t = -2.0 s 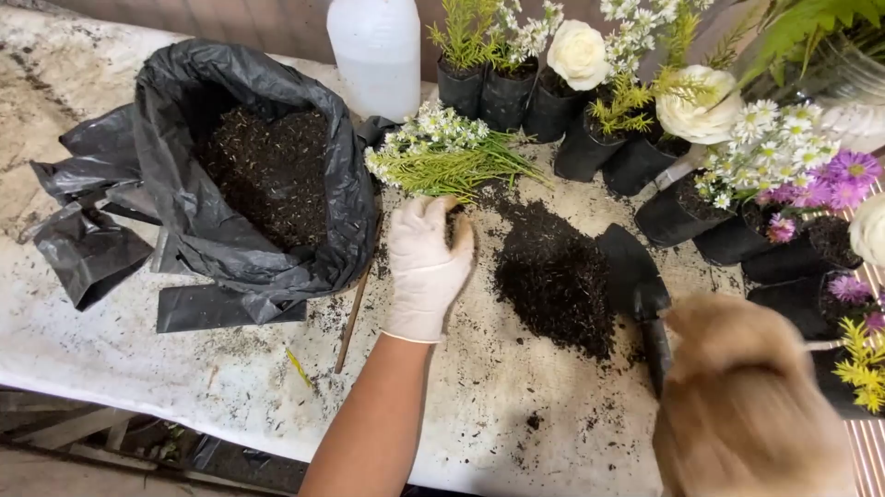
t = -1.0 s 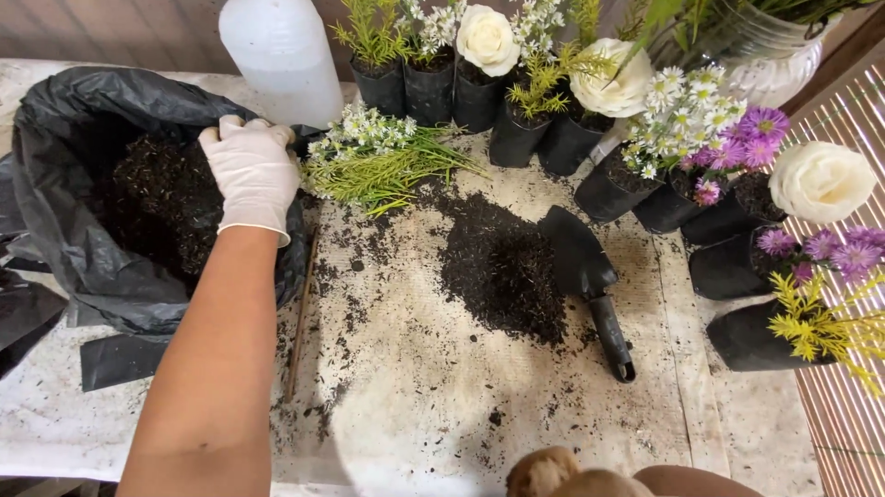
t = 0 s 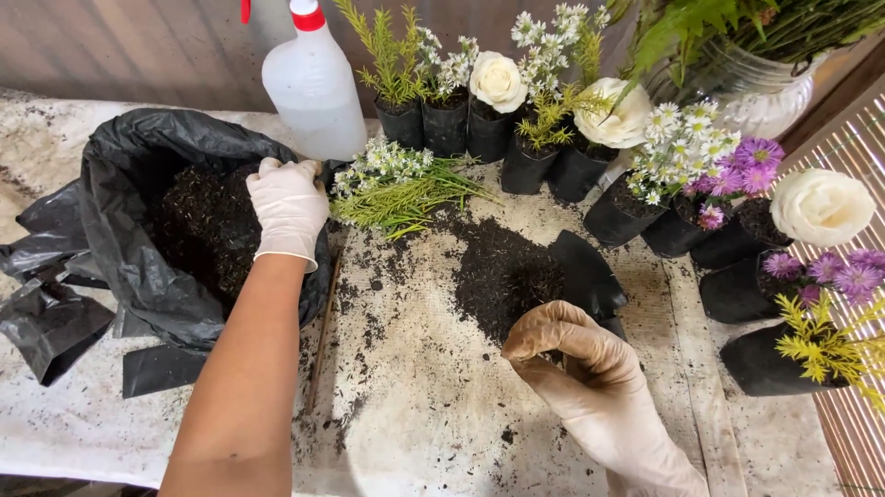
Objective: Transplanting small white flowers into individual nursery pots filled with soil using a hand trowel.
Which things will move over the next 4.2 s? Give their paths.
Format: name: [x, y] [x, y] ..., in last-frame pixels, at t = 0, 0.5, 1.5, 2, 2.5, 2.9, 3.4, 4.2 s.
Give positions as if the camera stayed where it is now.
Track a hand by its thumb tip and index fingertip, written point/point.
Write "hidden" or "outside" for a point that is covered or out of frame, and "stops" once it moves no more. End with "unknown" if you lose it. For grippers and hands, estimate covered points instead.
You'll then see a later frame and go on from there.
small black plastic nursery bag: [332, 171] [331, 180] [306, 177] [294, 111] [512, 225] [501, 246] [430, 209] [376, 195]
left hand: [314, 184]/[320, 176] [315, 190]/[318, 172] [276, 183]/[276, 157] [298, 168]/[281, 157] [468, 238]/[454, 239] [475, 254]/[469, 258] [403, 224]/[404, 233] [383, 214]/[405, 210]
right hand: [515, 357]/[511, 358] [498, 344]/[489, 339] outside [381, 100]/[382, 20] [480, 272]/[536, 209] [522, 260]/[524, 250] [521, 259]/[548, 224] [605, 311]/[614, 261]

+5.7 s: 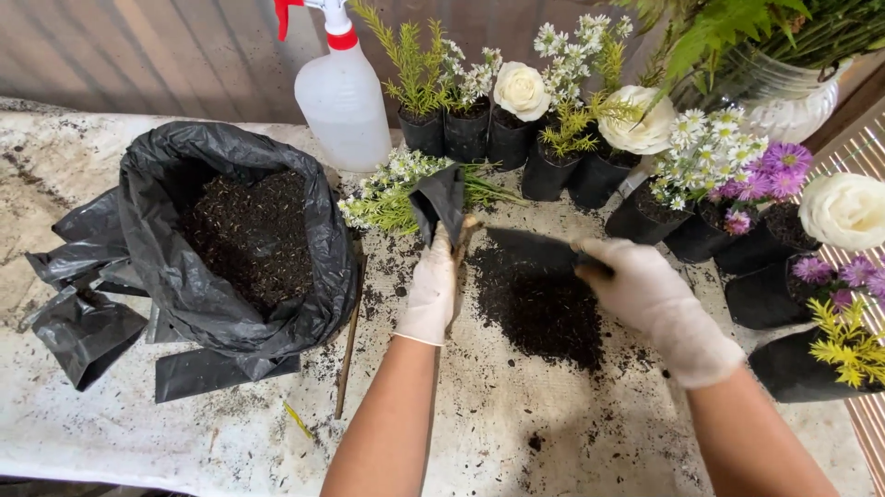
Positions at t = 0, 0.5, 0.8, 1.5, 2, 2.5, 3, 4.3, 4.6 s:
small black plastic nursery bag: [440, 202] [523, 223] [458, 206] [483, 220] [511, 243] [480, 234] [486, 253] [505, 274] [497, 263]
black hand trowel: [550, 253] [609, 299] [652, 417] [637, 322] [629, 370] [667, 328] [676, 348] [676, 330] [674, 341]
left hand: [441, 224]/[450, 234] [515, 249]/[509, 246] [452, 224]/[451, 244] [482, 246]/[485, 249] [522, 270]/[514, 249] [472, 250]/[424, 214] [478, 274]/[475, 243] [508, 298]/[495, 219] [496, 280]/[477, 224]
right hand: [582, 275]/[570, 242] [636, 343]/[643, 299] [692, 452]/[673, 415] [672, 363]/[651, 339] [632, 394]/[614, 414] [663, 369]/[674, 352] [652, 401]/[693, 384] [525, 281]/[512, 253] [588, 299]/[570, 275]

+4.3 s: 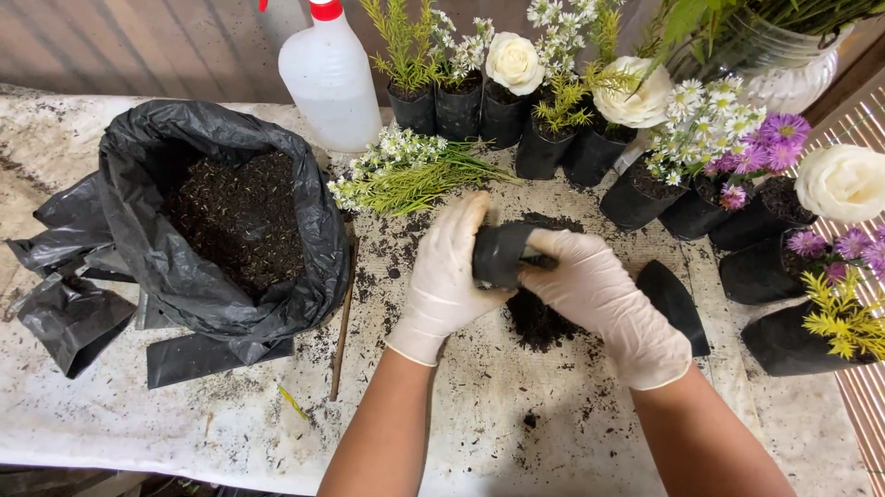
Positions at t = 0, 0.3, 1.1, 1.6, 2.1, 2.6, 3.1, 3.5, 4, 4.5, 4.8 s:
small black plastic nursery bag: [501, 254] [492, 244] [462, 224] [456, 221] [459, 221] [475, 226] [481, 228] [492, 233] [496, 235] [490, 231] [488, 233]
black hand trowel: [672, 306] [670, 318] [663, 348] [603, 360] [610, 301] [723, 342] [693, 338] [689, 321] [657, 251] [694, 283] [691, 307]
left hand: [504, 278]/[489, 198] [491, 260]/[471, 203] [487, 242]/[433, 191] [479, 241]/[425, 191] [479, 240]/[428, 191] [494, 260]/[443, 194] [467, 264]/[451, 200] [476, 265]/[464, 203] [479, 264]/[471, 202] [479, 262]/[463, 206] [478, 264]/[464, 207]
right hand: [520, 261]/[507, 232] [584, 277]/[566, 253] [679, 422]/[675, 354] [641, 411]/[607, 363] [620, 357]/[627, 302] [740, 357]/[755, 351] [706, 347]/[715, 338] [706, 331]/[714, 326] [680, 248]/[687, 243] [688, 294]/[705, 286] [691, 323]/[714, 321]

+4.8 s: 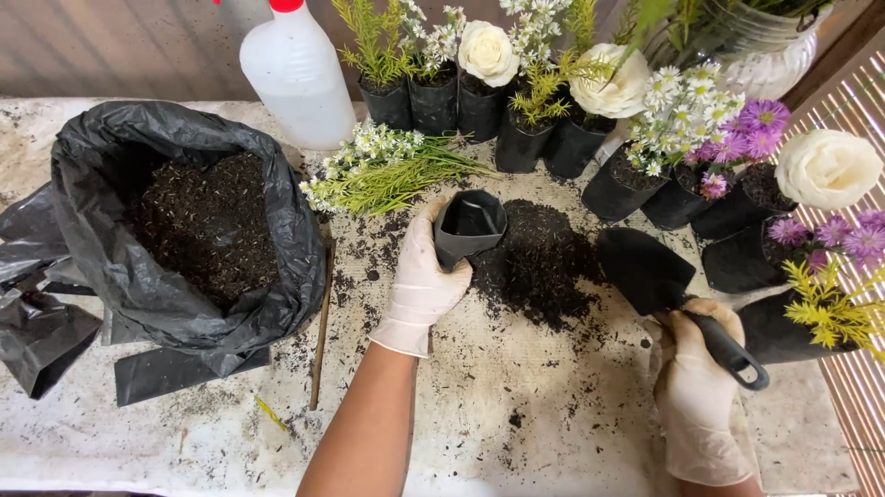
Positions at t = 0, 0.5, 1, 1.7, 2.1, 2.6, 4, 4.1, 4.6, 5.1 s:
black hand trowel: [675, 297] [660, 300] [644, 246] [699, 322] [648, 317] [664, 290] [652, 293] [661, 293] [617, 247] [634, 263]
right hand: [675, 313]/[698, 310] [672, 308]/[683, 304] [666, 248]/[678, 242] [721, 330]/[728, 321] [658, 321]/[669, 315] [688, 305]/[703, 299] [665, 303]/[677, 294] [675, 302]/[686, 292] [603, 264]/[623, 254] [634, 283]/[653, 279]

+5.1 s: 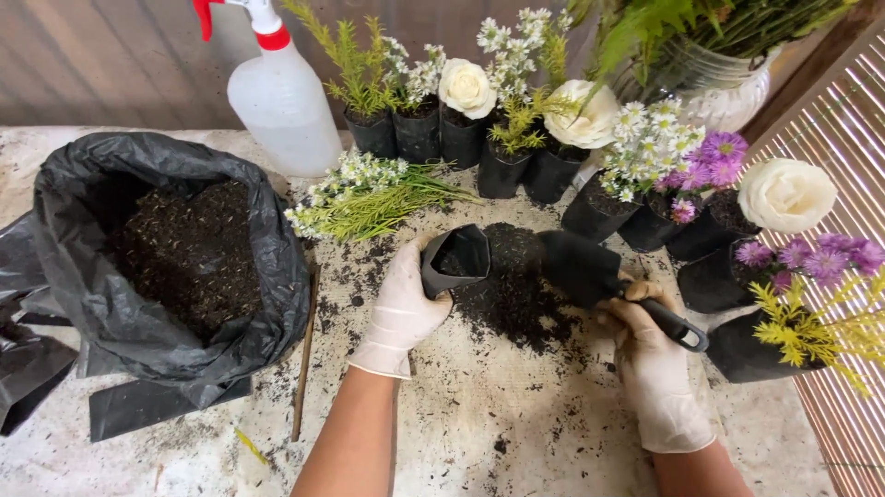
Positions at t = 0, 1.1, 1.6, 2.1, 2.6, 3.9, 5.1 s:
black hand trowel: [613, 284] [577, 253] [640, 344] [636, 319] [561, 269] [621, 278] [602, 306]
left hand: [440, 292]/[434, 235] [442, 287]/[437, 236] [440, 287]/[425, 235] [446, 288]/[430, 237] [445, 288]/[429, 237] [464, 285]/[433, 241] [479, 287]/[419, 222]
right hand: [613, 304]/[631, 300] [566, 270]/[587, 257] [652, 351]/[660, 350] [649, 328]/[666, 328] [560, 287]/[572, 276] [644, 294]/[661, 281] [608, 319]/[630, 312]

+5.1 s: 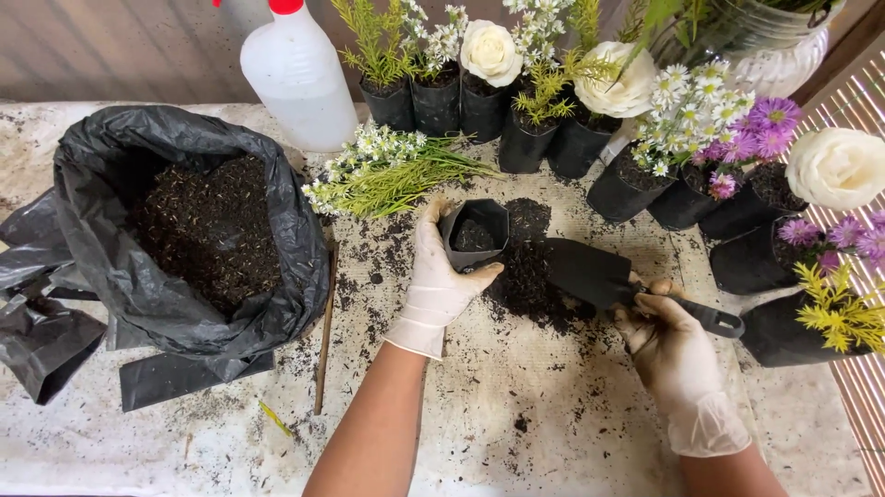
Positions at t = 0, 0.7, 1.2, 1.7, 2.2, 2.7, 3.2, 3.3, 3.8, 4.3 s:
small black plastic nursery bag: [474, 233] [470, 232] [459, 224] stops
black hand trowel: [631, 287] [584, 224] [708, 361] [626, 303] [627, 230] [635, 238] [636, 268] [645, 270] [582, 226] [667, 320]
left hand: [502, 266]/[440, 199] [487, 259]/[443, 197] [481, 248]/[428, 196] [505, 261]/[431, 190] [428, 255]/[423, 194] [425, 251]/[429, 192] [428, 242]/[432, 193] [428, 247]/[428, 194] stops
right hand: [637, 300]/[661, 294] [575, 238]/[588, 226] [728, 367]/[738, 365] [634, 313]/[654, 309] [635, 245]/[659, 242] [625, 257]/[639, 251] [637, 277]/[663, 274] [657, 281]/[678, 271] [577, 252]/[600, 245] [668, 338]/[688, 338]

